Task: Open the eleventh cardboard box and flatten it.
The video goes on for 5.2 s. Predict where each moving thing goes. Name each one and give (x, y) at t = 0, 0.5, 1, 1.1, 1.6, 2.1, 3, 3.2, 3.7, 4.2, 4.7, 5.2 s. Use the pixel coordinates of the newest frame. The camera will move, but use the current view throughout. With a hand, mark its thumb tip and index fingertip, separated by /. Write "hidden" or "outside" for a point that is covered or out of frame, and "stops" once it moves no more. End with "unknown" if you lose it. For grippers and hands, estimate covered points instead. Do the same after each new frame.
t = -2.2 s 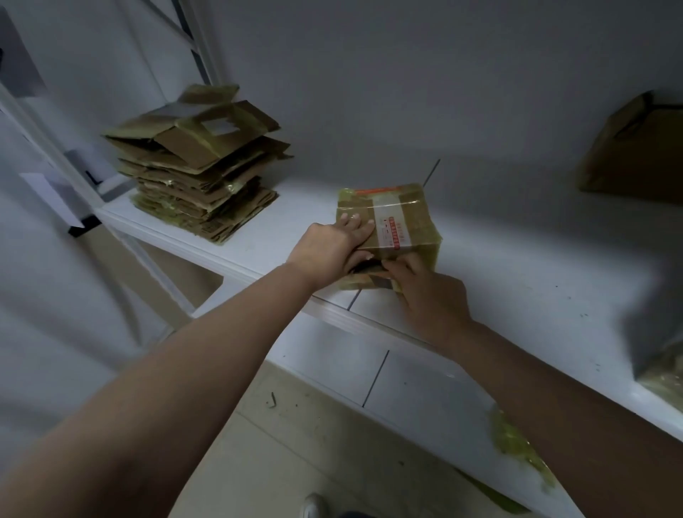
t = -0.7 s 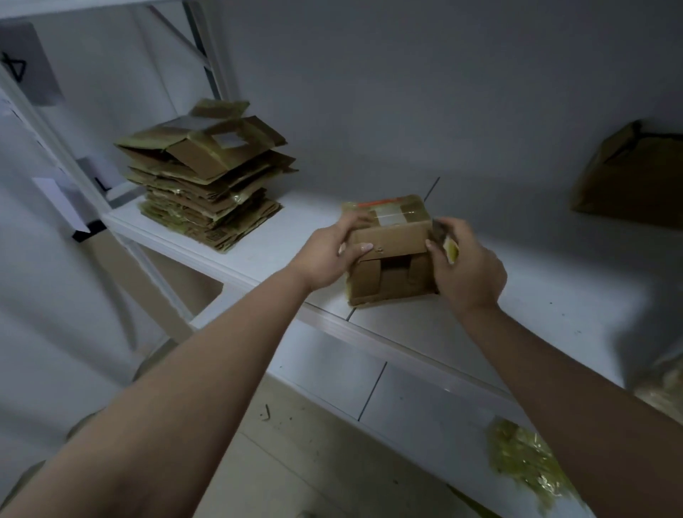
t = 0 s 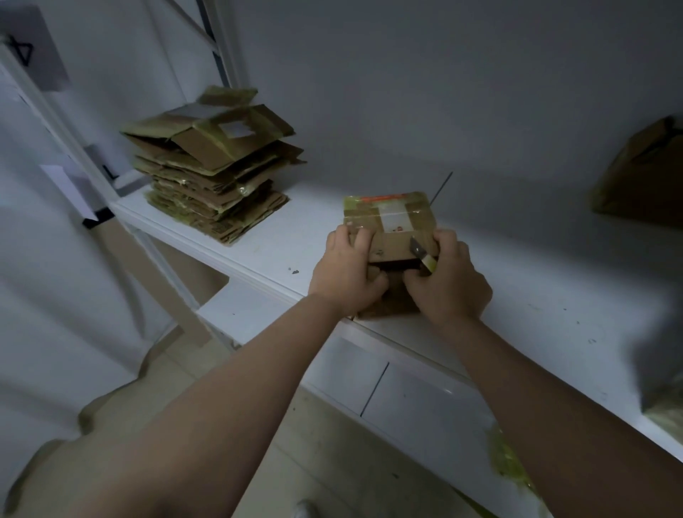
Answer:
cardboard box with red and white label: (391, 246) (363, 274) (368, 264) (372, 266) (368, 277) (368, 277) (370, 273) (373, 267) (297, 151) (190, 76) (219, 157) (219, 153)
yellow utility knife: (426, 258) (401, 296) (398, 242) (383, 248) (378, 272) (378, 275) (414, 281) (413, 281) (332, 185) (220, 94) (228, 176) (238, 165)
left hand: (383, 274)/(372, 232) (317, 314)/(320, 274) (352, 253)/(329, 255) (363, 253)/(348, 240) (367, 273)/(358, 242) (365, 274)/(346, 243) (358, 280)/(321, 251) (364, 294)/(319, 247) (269, 171)/(237, 100) (154, 75)/(150, 41) (193, 157)/(198, 137) (201, 159)/(206, 138)
right hand: (412, 268)/(434, 236) (395, 310)/(385, 257) (395, 234)/(394, 226) (383, 244)/(383, 220) (366, 269)/(371, 240) (367, 271)/(372, 238) (416, 277)/(429, 268) (416, 278)/(427, 259) (322, 195)/(342, 169) (212, 93)/(231, 82) (226, 174)/(234, 147) (223, 158)/(239, 148)

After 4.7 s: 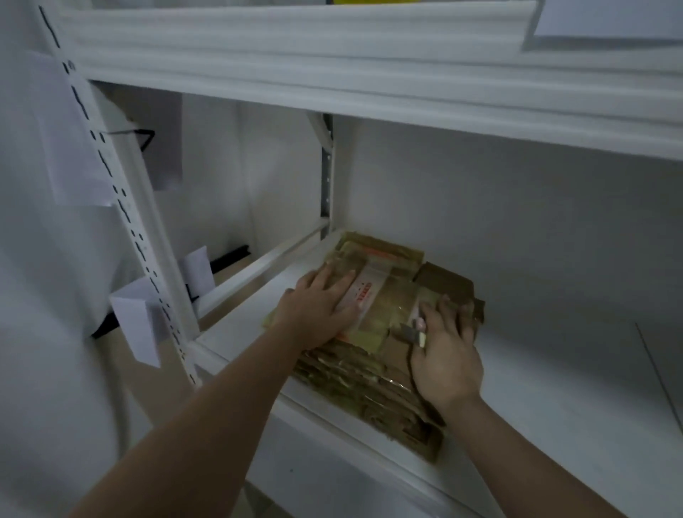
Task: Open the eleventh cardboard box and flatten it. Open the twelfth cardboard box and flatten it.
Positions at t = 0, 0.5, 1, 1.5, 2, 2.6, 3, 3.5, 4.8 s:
cardboard box with red and white label: (386, 299) (390, 296) (417, 273) (447, 275) stops
yellow utility knife: (416, 337) (432, 322) (568, 319) outside hidden outside outside outside outside
left hand: (358, 301)/(354, 267) (387, 313)/(370, 272) (460, 288)/(407, 248) outside outside outside outside outside outside
right hand: (417, 335)/(423, 294) (418, 313)/(424, 294) (561, 319)/(550, 316) outside unknown

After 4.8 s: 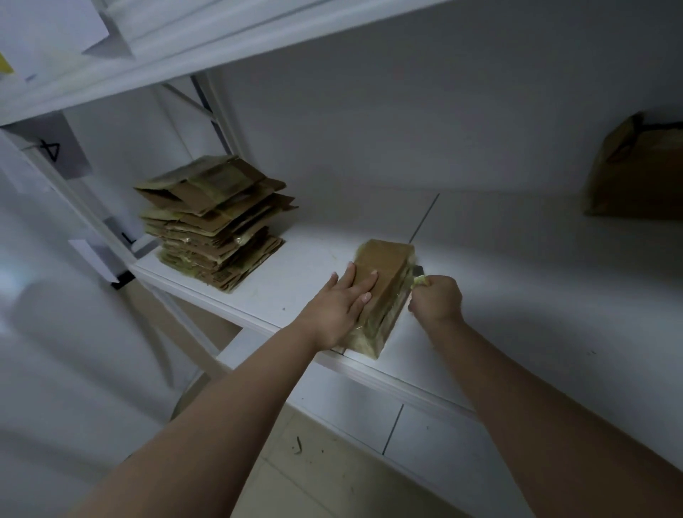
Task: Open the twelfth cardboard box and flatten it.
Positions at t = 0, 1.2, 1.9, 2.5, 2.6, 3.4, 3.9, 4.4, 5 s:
yellow utility knife: (419, 280) (424, 364) (446, 346) (466, 330) (464, 324) (461, 323) (445, 335) (392, 343) (397, 342)
left hand: (369, 293)/(375, 270) (384, 289)/(380, 267) (386, 289)/(379, 267) (337, 315)/(368, 280) (349, 318)/(368, 281) (355, 305)/(368, 278) (352, 297)/(364, 270) (353, 299)/(362, 270) (348, 314)/(358, 269)
right hand: (416, 294)/(408, 296) (420, 367)/(429, 372) (436, 423)/(426, 378) (466, 336)/(467, 335) (469, 329)/(471, 323) (470, 324)/(473, 324) (442, 329)/(440, 323) (382, 339)/(373, 323) (399, 343)/(383, 327)

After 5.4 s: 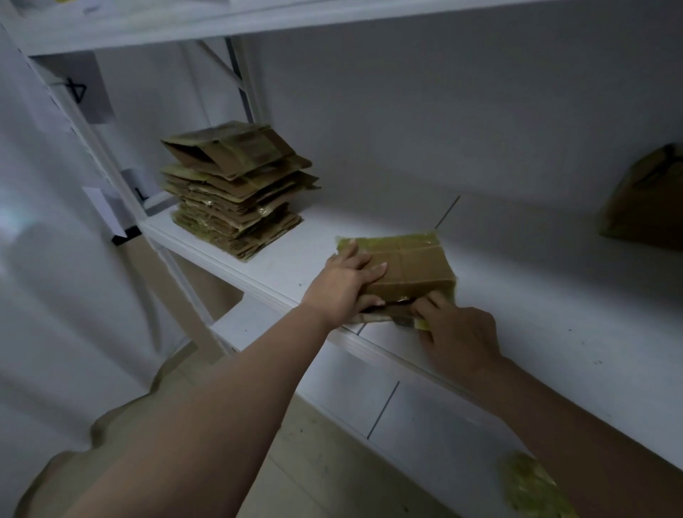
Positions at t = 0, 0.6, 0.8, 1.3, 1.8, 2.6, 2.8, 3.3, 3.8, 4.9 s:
yellow utility knife: (418, 323) (425, 345) (437, 330) (488, 295) (473, 293) (445, 328) (436, 331) (448, 343) (365, 344) (444, 302)
left hand: (380, 297)/(383, 259) (379, 288)/(384, 265) (409, 300)/(390, 268) (417, 291)/(390, 266) (413, 287)/(391, 260) (405, 291)/(392, 258) (404, 288)/(391, 255) (399, 286)/(396, 253) (386, 287)/(389, 257) (371, 300)/(392, 251)
right hand: (424, 332)/(417, 316) (419, 350)/(425, 332) (421, 322)/(417, 305) (496, 293)/(488, 297) (485, 285)/(480, 293) (448, 326)/(432, 300) (442, 325)/(427, 302) (446, 341)/(434, 308) (371, 351)/(366, 330) (456, 319)/(454, 271)

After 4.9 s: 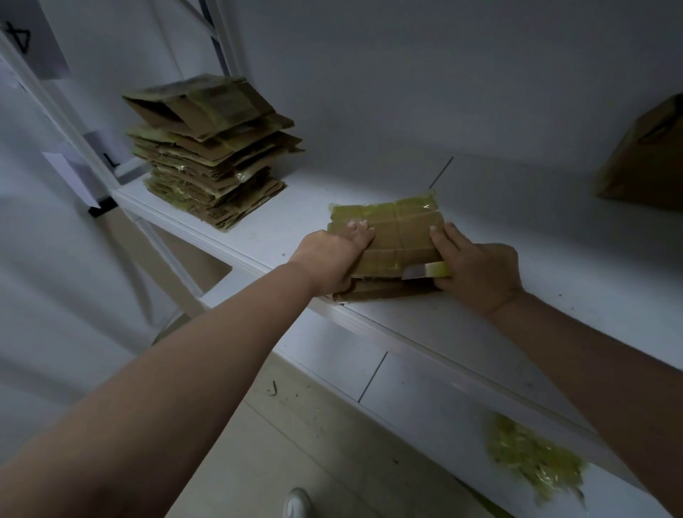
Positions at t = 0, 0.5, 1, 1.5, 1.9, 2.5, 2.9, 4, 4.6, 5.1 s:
plain cardboard box with yellowish tape: (386, 246) (390, 252) (387, 243) (382, 253) (358, 254) (358, 269) (376, 203) (388, 280) (401, 292) (404, 291)
yellow utility knife: (432, 270) (459, 226) (427, 253) (445, 261) (414, 283) (406, 284) (440, 171) (441, 233) (405, 286) (421, 280)
left hand: (355, 269)/(378, 217) (367, 238)/(367, 222) (369, 255)/(348, 226) (331, 293)/(348, 228) (305, 297)/(317, 257) (335, 237)/(307, 253) (359, 222)/(328, 180) (363, 261)/(313, 224) (385, 283)/(371, 248) (392, 284)/(369, 246)
right hand: (445, 287)/(444, 237) (432, 230)/(445, 226) (404, 250)/(443, 225) (445, 272)/(439, 219) (426, 289)/(401, 246) (394, 295)/(382, 285) (422, 173)/(418, 162) (448, 242)/(425, 213) (391, 279)/(404, 246) (410, 274)/(415, 251)

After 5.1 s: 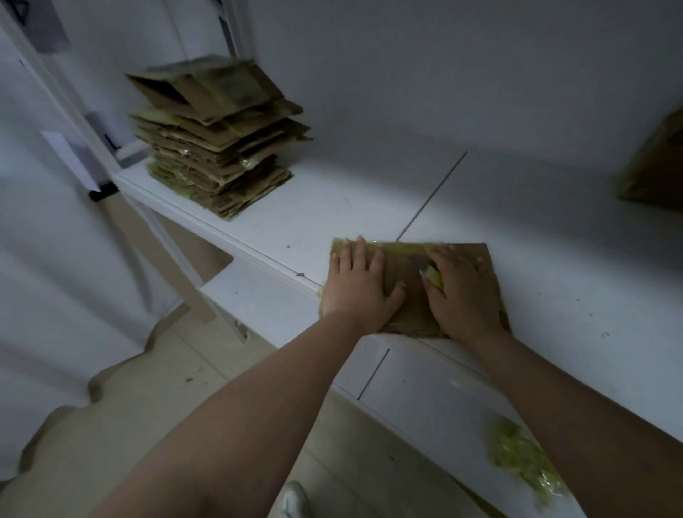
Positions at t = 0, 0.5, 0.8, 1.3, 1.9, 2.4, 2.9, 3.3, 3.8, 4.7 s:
plain cardboard box with yellowish tape: (414, 288) (412, 289) (413, 289) (364, 223) (220, 23) (209, 94) (218, 121) (211, 122) (211, 125) (160, 77)
yellow utility knife: (432, 278) (460, 291) (458, 289) (407, 234) (265, 43) (229, 92) (234, 134) (227, 133) (234, 145) (318, 141)
left hand: (402, 280)/(379, 240) (386, 296)/(348, 265) (386, 296)/(349, 263) (336, 238)/(306, 187) (184, 25)/outside (186, 100)/(190, 78) (214, 122)/(215, 103) (206, 120)/(210, 99) (207, 125)/(204, 100) (211, 86)/(225, 89)
right hand: (421, 271)/(427, 247) (458, 306)/(475, 276) (458, 305)/(475, 274) (410, 249)/(421, 221) (260, 52)/(270, 13) (226, 94)/(240, 80) (230, 136)/(235, 108) (224, 132)/(233, 108) (228, 146)/(234, 118) (306, 148)/(309, 151)

